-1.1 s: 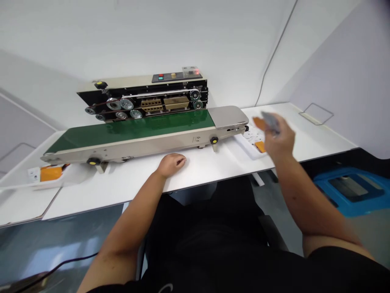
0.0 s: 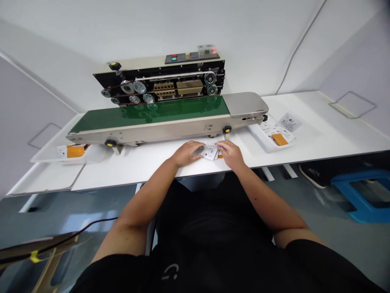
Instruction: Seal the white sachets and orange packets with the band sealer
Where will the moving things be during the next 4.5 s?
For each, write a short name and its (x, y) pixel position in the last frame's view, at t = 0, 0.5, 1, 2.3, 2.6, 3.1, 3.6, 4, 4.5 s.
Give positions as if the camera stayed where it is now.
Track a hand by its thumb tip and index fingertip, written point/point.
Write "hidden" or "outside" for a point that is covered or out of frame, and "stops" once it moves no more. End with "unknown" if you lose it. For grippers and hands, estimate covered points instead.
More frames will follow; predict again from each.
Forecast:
orange packet: (220, 155) (219, 155) (218, 154) (218, 154) (218, 154) (218, 154) (208, 150) (209, 152) (211, 155)
white sachet: (209, 151) (206, 151) (223, 98) (172, 95) stops
white sachet: hidden hidden (208, 150) (200, 139) (209, 146) (214, 90) (194, 92) stops
white sachet: hidden hidden hidden hidden hidden (205, 154) (195, 139) (199, 146) (220, 90)
left hand: (203, 157)/(206, 146) (201, 150)/(200, 150) (205, 155)/(205, 149) (198, 143)/(197, 143) (203, 152)/(201, 150) (204, 161)/(207, 149) (190, 136)/(199, 136) (203, 151)/(202, 142) (207, 157)/(211, 145)
right hand: (220, 148)/(214, 146) (215, 150)/(213, 148) (228, 105)/(228, 106) (210, 154)/(208, 148) (216, 140)/(213, 141) (221, 87)/(222, 88) (209, 149)/(208, 146) (207, 147)/(205, 149) (226, 90)/(226, 88)

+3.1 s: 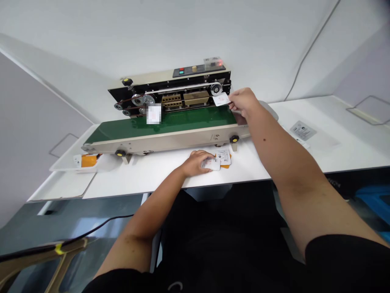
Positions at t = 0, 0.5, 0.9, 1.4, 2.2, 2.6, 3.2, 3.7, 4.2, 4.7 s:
orange packet: (226, 164) (215, 161) (217, 163) (219, 167) (219, 167) (219, 167) (219, 167) (216, 165) stops
white sachet: (221, 99) (201, 103) (201, 103) (201, 103) (201, 103) (201, 103) (201, 103) hidden hidden hidden
white sachet: (212, 164) (201, 148) (206, 155) (227, 99) (195, 104) stops
white sachet: (224, 157) (224, 157) (224, 157) (224, 157) (216, 157) (218, 160) (218, 160) (206, 142) (215, 164) (230, 101)
left hand: (211, 171)/(214, 159) (197, 146)/(206, 146) (210, 162)/(209, 151) (214, 166)/(218, 155) (211, 160)/(214, 159) (214, 166)/(218, 158) (215, 165)/(215, 161) (203, 150)/(201, 146) (209, 157)/(207, 158) (215, 175)/(220, 160)
right hand: (228, 96)/(229, 98) (217, 159)/(215, 155) (214, 157)/(212, 159) (233, 100)/(233, 97) (221, 163)/(217, 159) (221, 164)/(218, 158) (221, 163)/(219, 157) (219, 162)/(217, 155) (220, 164)/(219, 165) (234, 101)/(237, 104)

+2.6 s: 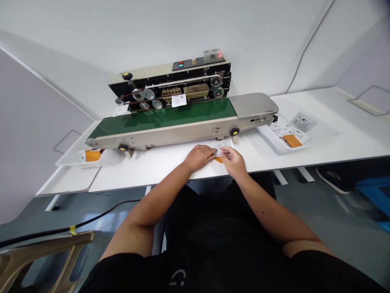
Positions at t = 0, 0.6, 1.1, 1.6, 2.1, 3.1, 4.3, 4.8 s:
orange packet: (218, 160) (218, 160) (216, 156) (217, 155) (217, 154) (210, 148) (134, 106) (134, 106)
white sachet: (218, 152) (218, 152) (206, 134) (216, 155) (230, 93) (143, 102) stops
left hand: (215, 159)/(218, 151) (216, 158)/(216, 154) (204, 142)/(202, 139) (209, 149)/(207, 150) (215, 167)/(220, 152) (205, 144)/(206, 149) (209, 151)/(208, 151) (209, 152)/(208, 154)
right hand: (222, 157)/(219, 150) (221, 155)/(220, 149) (219, 154)/(218, 148) (220, 156)/(219, 157) (234, 93)/(237, 96) (220, 156)/(219, 150) (294, 103)/(292, 96) unknown

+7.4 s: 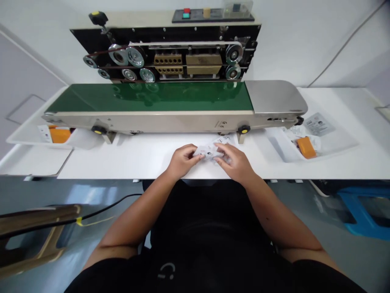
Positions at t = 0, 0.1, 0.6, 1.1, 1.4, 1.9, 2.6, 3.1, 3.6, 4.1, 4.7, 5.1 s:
white sachet: (208, 151) (208, 153) (242, 71) (211, 77) (211, 77) (211, 77) (211, 77) (211, 77) (211, 77) (211, 77) hidden hidden
white sachet: hidden hidden (219, 154) (217, 159) (216, 164) (239, 149) (272, 61) (232, 73) (201, 74) stops
white sachet: hidden hidden hidden hidden hidden (210, 149) (212, 149) (211, 149) (213, 150) (237, 126) (266, 73) (243, 71)
left hand: (204, 156)/(200, 156) (205, 157)/(202, 154) (216, 167)/(218, 151) (205, 159)/(209, 158) (204, 160)/(207, 160) (203, 160)/(209, 158) (203, 159)/(209, 159) (203, 159)/(208, 159) (202, 159)/(206, 158) (204, 158)/(205, 146) (213, 180)/(220, 165) (212, 180)/(220, 164)
right hand: (217, 158)/(213, 148) (218, 156)/(213, 151) (248, 73)/(249, 73) (215, 164)/(212, 153) (213, 168)/(211, 157) (254, 145)/(251, 147) (290, 63)/(292, 62) (246, 81)/(241, 86) (211, 145)/(211, 144) (241, 124)/(241, 128) (263, 75)/(263, 73) (246, 75)/(246, 66)

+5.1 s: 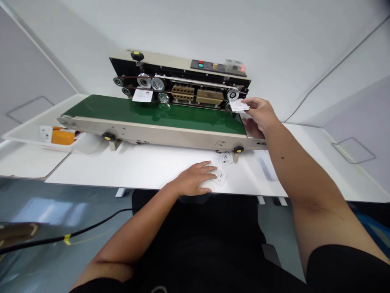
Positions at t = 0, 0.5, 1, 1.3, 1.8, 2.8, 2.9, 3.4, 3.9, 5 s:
white sachet: (239, 105) (114, 94) (114, 94) (114, 94) (114, 94) (114, 94) (114, 94) (114, 94) hidden hidden
white sachet: (219, 176) (217, 184) (212, 176) (219, 168) (255, 126) (242, 110) (241, 109) (239, 109) (227, 115) (205, 108)
left hand: (210, 193)/(218, 178) (213, 194)/(218, 180) (210, 175)/(207, 171) (210, 175)/(206, 168) (208, 175)/(208, 171) (208, 180)/(209, 177) stops
right hand: (242, 108)/(242, 102) (222, 171)/(218, 163) (220, 180)/(216, 177) (227, 172)/(226, 173) (260, 126)/(267, 125) (245, 100)/(254, 94) (244, 99)/(253, 94) unknown

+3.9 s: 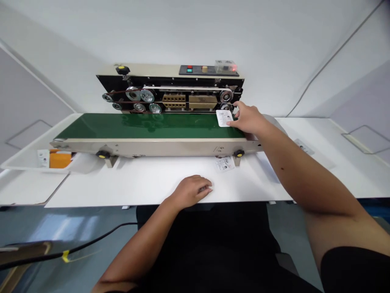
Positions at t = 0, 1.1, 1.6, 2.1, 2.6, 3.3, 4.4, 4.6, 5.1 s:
white sachet: (224, 118) (199, 114) (196, 115) (194, 117) (195, 116) (235, 111) (186, 109) (172, 111) (124, 114)
right hand: (225, 125)/(232, 108) (210, 118)/(208, 122) (181, 121)/(189, 120) (205, 147)/(205, 143) (187, 125)/(195, 122) (240, 122)/(239, 108) (177, 131)/(183, 115) (171, 139)/(175, 117) (222, 181)/(217, 172)

